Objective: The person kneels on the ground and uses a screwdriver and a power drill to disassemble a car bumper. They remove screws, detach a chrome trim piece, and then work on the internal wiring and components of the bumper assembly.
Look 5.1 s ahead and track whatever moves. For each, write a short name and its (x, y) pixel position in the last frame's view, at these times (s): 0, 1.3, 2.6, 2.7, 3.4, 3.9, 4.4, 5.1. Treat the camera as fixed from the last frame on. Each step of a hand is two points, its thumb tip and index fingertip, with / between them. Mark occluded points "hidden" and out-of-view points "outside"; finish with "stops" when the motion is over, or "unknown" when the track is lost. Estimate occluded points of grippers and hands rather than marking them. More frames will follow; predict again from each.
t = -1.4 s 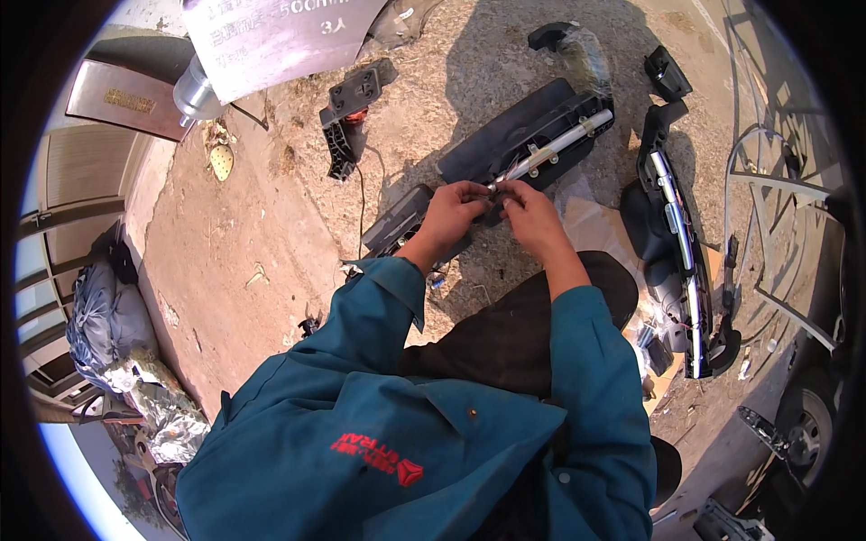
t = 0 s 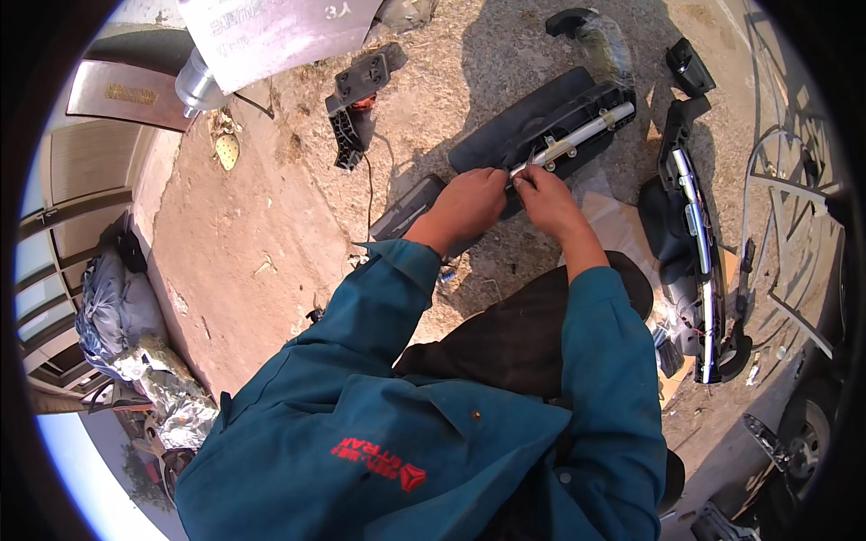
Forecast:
right hand: (515, 179)/(516, 181) (510, 179)/(509, 183) (511, 178)/(508, 185) (510, 179)/(508, 185) (513, 180)/(510, 184) (502, 173)/(516, 186) (503, 165)/(518, 180) (510, 167)/(515, 178)

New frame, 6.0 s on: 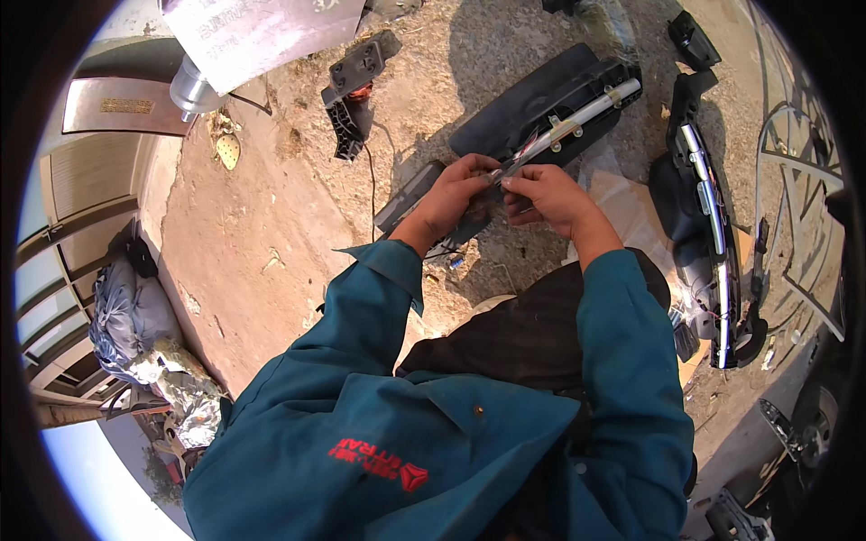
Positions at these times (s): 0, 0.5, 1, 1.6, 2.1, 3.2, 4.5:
wire harness with black connector: (498, 177) (495, 193) (497, 195) (505, 194) (499, 196) (503, 189) (497, 182)
left hand: (489, 179)/(498, 170) (486, 208)/(488, 180) (486, 210)/(486, 193) (499, 209)/(490, 202) (496, 211)/(488, 207) (493, 202)/(487, 195) (497, 191)/(490, 189)

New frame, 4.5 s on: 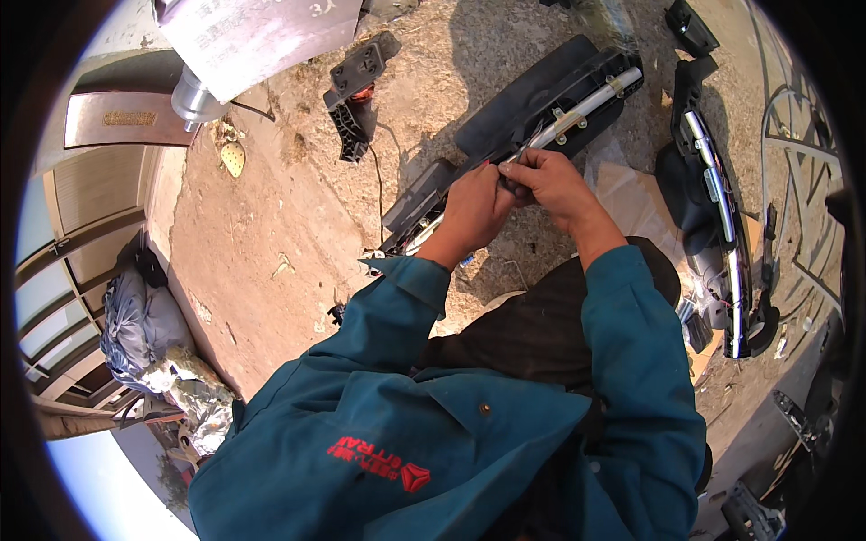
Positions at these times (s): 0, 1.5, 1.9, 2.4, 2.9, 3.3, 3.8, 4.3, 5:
black-handled screwdriver: hidden hidden hidden hidden hidden hidden (710, 407) (599, 291) (565, 258)
wire harness with black connector: (505, 177) (521, 180) (513, 181) (512, 179) (475, 166) (492, 194) (507, 186) (512, 206) (482, 187)
left hand: (505, 186)/(498, 184) (508, 188)/(499, 187) (512, 195)/(497, 195) (508, 193)/(502, 186) (488, 172)/(485, 176) (487, 177)/(485, 189) (501, 179)/(508, 189) (514, 205)/(524, 213) (482, 188)/(481, 192)
right hand: (500, 163)/(508, 176) (531, 169)/(527, 180) (738, 286)/(730, 292) (681, 455)/(674, 459) (652, 388)/(650, 388) (650, 369)/(647, 373) (704, 392)/(710, 393) (610, 333)/(617, 299) (585, 291)/(580, 262)

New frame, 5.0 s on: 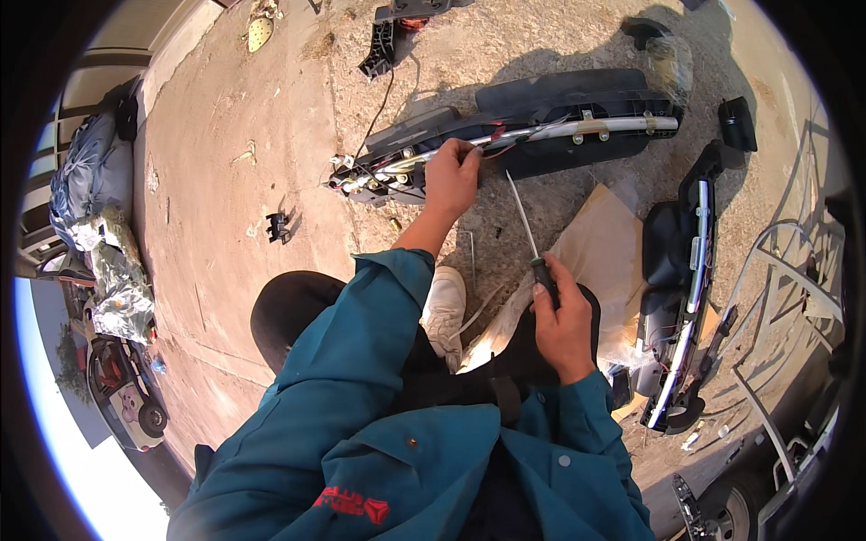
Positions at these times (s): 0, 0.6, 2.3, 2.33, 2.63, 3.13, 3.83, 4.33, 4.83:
black-handled screwdriver: (533, 248) (516, 219) (516, 222) (518, 224) (521, 237) (517, 252) (507, 250) (529, 241) (567, 183)
wire harness with black connector: (479, 151) (481, 149) (488, 158) (489, 159) (495, 167) (499, 172) (499, 171) (502, 186) (503, 182)
left hand: (479, 152)/(475, 156) (475, 149)/(471, 153) (481, 158)/(480, 159) (483, 162)/(483, 161) (489, 171)/(492, 162) (496, 182)/(498, 171) (497, 179)/(497, 171) (494, 197)/(497, 184) (485, 180)/(495, 172)
right hand: (540, 288)/(546, 259) (527, 256)/(530, 232) (523, 252)/(525, 227) (525, 256)/(527, 230) (530, 271)/(535, 244) (522, 290)/(529, 258) (506, 283)/(516, 256) (522, 270)/(522, 263) (527, 177)/(520, 177)

